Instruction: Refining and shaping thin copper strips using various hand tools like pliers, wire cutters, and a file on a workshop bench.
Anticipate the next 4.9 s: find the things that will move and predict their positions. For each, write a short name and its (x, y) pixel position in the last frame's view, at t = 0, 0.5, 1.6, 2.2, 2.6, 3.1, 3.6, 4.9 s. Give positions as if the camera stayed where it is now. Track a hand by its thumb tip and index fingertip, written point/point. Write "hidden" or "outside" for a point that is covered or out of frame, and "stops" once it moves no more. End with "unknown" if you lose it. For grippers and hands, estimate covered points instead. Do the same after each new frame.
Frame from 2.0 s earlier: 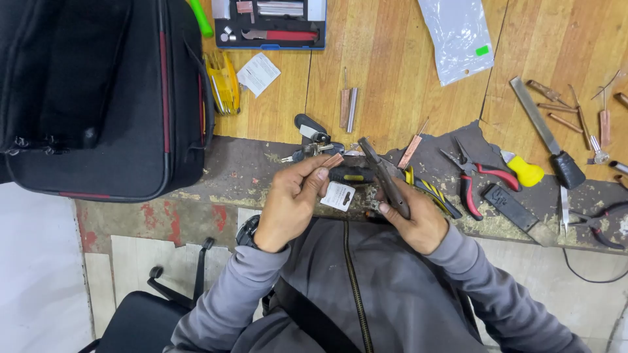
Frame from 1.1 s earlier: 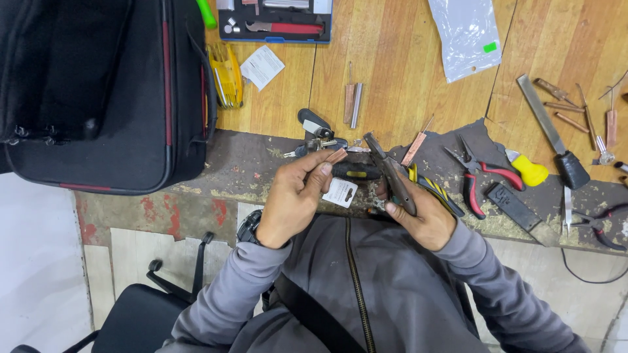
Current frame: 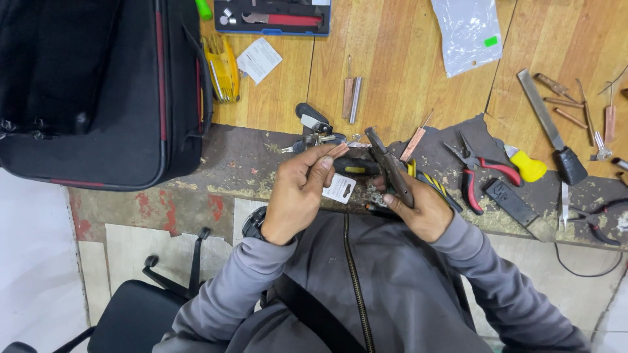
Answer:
dark metal locking pliers: (389, 166) (389, 165) (389, 165) (389, 165) (382, 162) (360, 160) (370, 139) (341, 83)
copper strip with thin wire tip: (335, 153) (334, 151) (334, 151) (333, 151) (315, 151) (293, 147) (308, 120) (285, 51)
left hand: (328, 156)/(344, 147) (326, 154)/(342, 143) (326, 154)/(341, 145) (327, 154)/(340, 146) (280, 166)/(316, 129) (388, 164)/(368, 154) (385, 132)/(373, 128) (379, 57)/(375, 76)
right hand: (381, 193)/(377, 183) (379, 191)/(379, 185) (378, 194)/(379, 187) (379, 191)/(382, 189) (375, 191)/(375, 182) (350, 196)/(366, 178) (348, 185)/(362, 164) (347, 137)/(365, 125)

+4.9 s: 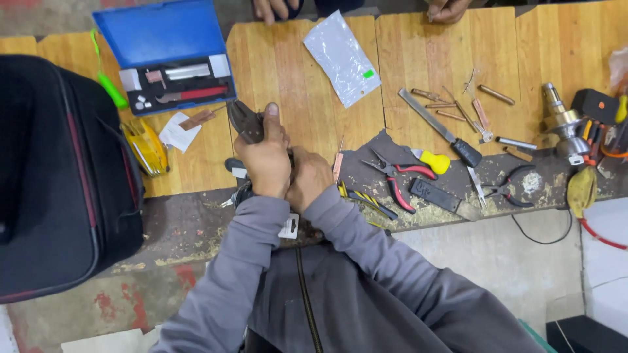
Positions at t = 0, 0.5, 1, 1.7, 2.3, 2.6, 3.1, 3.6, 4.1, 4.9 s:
dark metal locking pliers: (255, 132) (223, 102) (226, 106) (301, 172) (313, 172) (313, 170) (314, 169) (313, 166) (288, 177) (221, 208)
copper strip with thin wire tip: (197, 119) (158, 106) (168, 116) (224, 202) (252, 209) (256, 209) (260, 207) (255, 202) (226, 178) (171, 171)
left hand: (275, 106)/(279, 120) (241, 76)/(250, 93) (242, 80)/(254, 99) (219, 220)/(230, 193) (249, 221)/(265, 207) (253, 219)/(271, 208) (258, 217)/(274, 203) (254, 209)/(272, 198) (230, 200)/(252, 180) (231, 226)/(221, 197)
right hand: (277, 175)/(290, 161) (261, 130)/(269, 124) (263, 137)/(272, 136) (309, 200)/(317, 189) (319, 193)/(325, 180) (321, 193)/(325, 179) (322, 191)/(324, 179) (319, 192)/(318, 180) (296, 218)/(295, 206) (318, 218)/(321, 198)

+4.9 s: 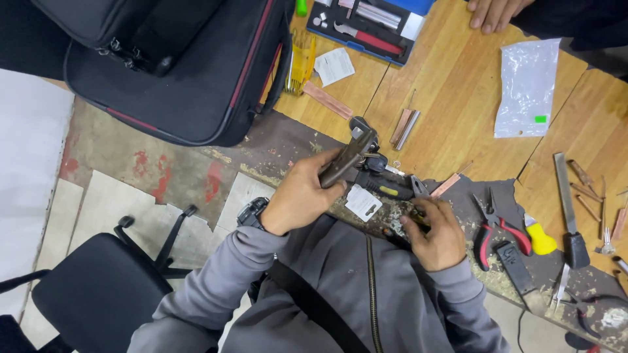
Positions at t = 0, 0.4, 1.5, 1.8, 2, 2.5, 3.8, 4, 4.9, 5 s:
dark metal locking pliers: (345, 160) (322, 168) (325, 155) (336, 177) (344, 180) (342, 165) (337, 175) (341, 175) (348, 176) (348, 175)
copper strip with thin wire tip: (327, 100) (335, 110) (295, 108) (299, 135) (304, 135) (322, 105) (335, 116) (338, 117) (346, 118) (348, 117)
yellow and black handled pliers: (423, 204) (423, 204) (423, 204) (423, 204) (425, 213) (447, 232) (404, 215) (405, 214) stops
left hand: (347, 182)/(348, 150) (316, 198)/(310, 200) (333, 188)/(337, 173) (347, 203)/(347, 186) (352, 204)/(353, 184) (346, 179)/(343, 158) (336, 188)/(324, 176) (338, 189)/(326, 177) (328, 191)/(332, 175) (328, 188)/(333, 172)
right hand: (399, 218)/(412, 203) (402, 217)/(414, 202) (404, 212)/(415, 201) (406, 209)/(420, 197) (412, 229)/(439, 221) (423, 248)/(437, 252) (412, 261)/(409, 248) (413, 258)/(410, 245) (412, 248)/(409, 218) (411, 246)/(410, 215)

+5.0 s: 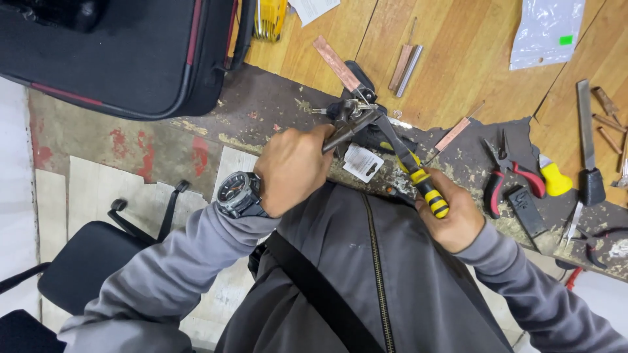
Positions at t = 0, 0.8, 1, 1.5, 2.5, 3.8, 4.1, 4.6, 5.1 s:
dark metal locking pliers: (344, 134) (344, 135) (347, 133) (322, 84) (302, 85) (422, 138) (415, 142) (466, 193) (470, 216)
copper strip with thin wire tip: (337, 64) (337, 72) (338, 70) outside outside (452, 74) (452, 74) (452, 74) (449, 84)
yellow and black handled pliers: (411, 166) (409, 163) (411, 160) (427, 153) (424, 160) (455, 140) stops
left hand: (323, 153)/(326, 133) (327, 152)/(328, 145) (327, 152)/(328, 147) (316, 111)/(310, 106) (293, 124)/(267, 111) (421, 183)/(412, 180) (423, 190)/(403, 196) (460, 183)/(450, 179) (423, 68)/(429, 63)
right hand: (419, 204)/(415, 171) (414, 189)/(410, 160) (415, 186)/(412, 157) (423, 196)/(418, 176) (420, 203)/(441, 167) (422, 163)/(401, 153) (413, 165)/(396, 149) (460, 227)/(433, 195) (460, 254)/(440, 205)

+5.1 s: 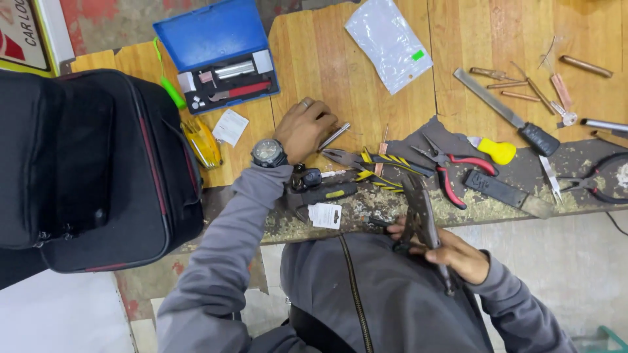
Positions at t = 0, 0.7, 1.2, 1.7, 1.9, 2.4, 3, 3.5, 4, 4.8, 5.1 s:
dark metal locking pliers: (423, 221) (375, 188) (366, 178) (364, 178) (363, 178) (365, 175) (348, 168) (330, 170) (326, 167) (295, 51) (281, 46)
copper strip with thin wire tip: (323, 143) (311, 164) (308, 170) (310, 169) (309, 169) (315, 171) (306, 166) (282, 178) (272, 171) (247, 45) (235, 44)
left hand: (330, 127)/(333, 121) (306, 169)/(321, 151) (303, 175)/(317, 159) (305, 174)/(319, 156) (302, 172)/(319, 156) (307, 175)/(321, 156) (336, 199)/(338, 157) (340, 176)/(322, 166) (348, 153)/(328, 145) (305, 30)/(319, 69) (291, 30)/(308, 52)
right hand: (426, 260)/(399, 221) (365, 217)/(363, 195) (361, 210)/(360, 194) (356, 210)/(357, 201) (355, 208)/(356, 200) (358, 192)/(356, 191) (341, 189)/(339, 185) (343, 203)/(347, 185) (330, 196)/(335, 184) (312, 113)/(317, 109) (294, 118)/(299, 117)

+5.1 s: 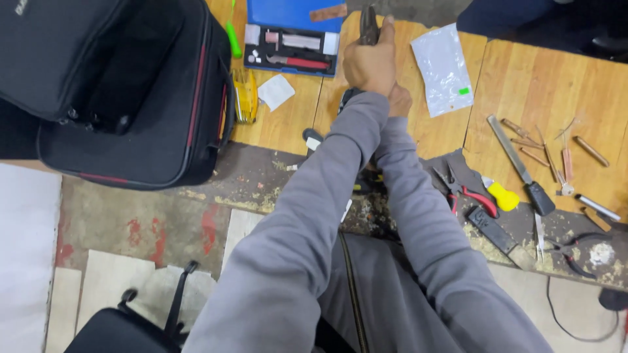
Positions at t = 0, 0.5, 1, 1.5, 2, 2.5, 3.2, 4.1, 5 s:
dark metal locking pliers: (369, 31) (384, 82) (402, 133) (392, 143) (391, 147) (389, 145) (375, 130) (243, 112) (231, 106)
copper strip with thin wire tip: (328, 14) (331, 45) (355, 168) (338, 144) (338, 145) (340, 147) (327, 117) (248, 43) (239, 57)
left hand: (389, 19)/(387, 47) (404, 101)/(376, 56) (355, 178)/(375, 153) (337, 146)/(359, 145) (340, 145)/(355, 158) (341, 151)/(357, 159) (315, 150)/(341, 136) (267, 120)/(250, 130) (253, 121)/(235, 133)
right hand: (350, 101)/(353, 102) (353, 128)/(355, 131) (406, 149)/(395, 131) (394, 172)/(386, 143) (394, 161)/(383, 145) (396, 159)/(384, 143) (384, 155)/(372, 170) (391, 198)/(403, 178) (396, 200)/(408, 182)

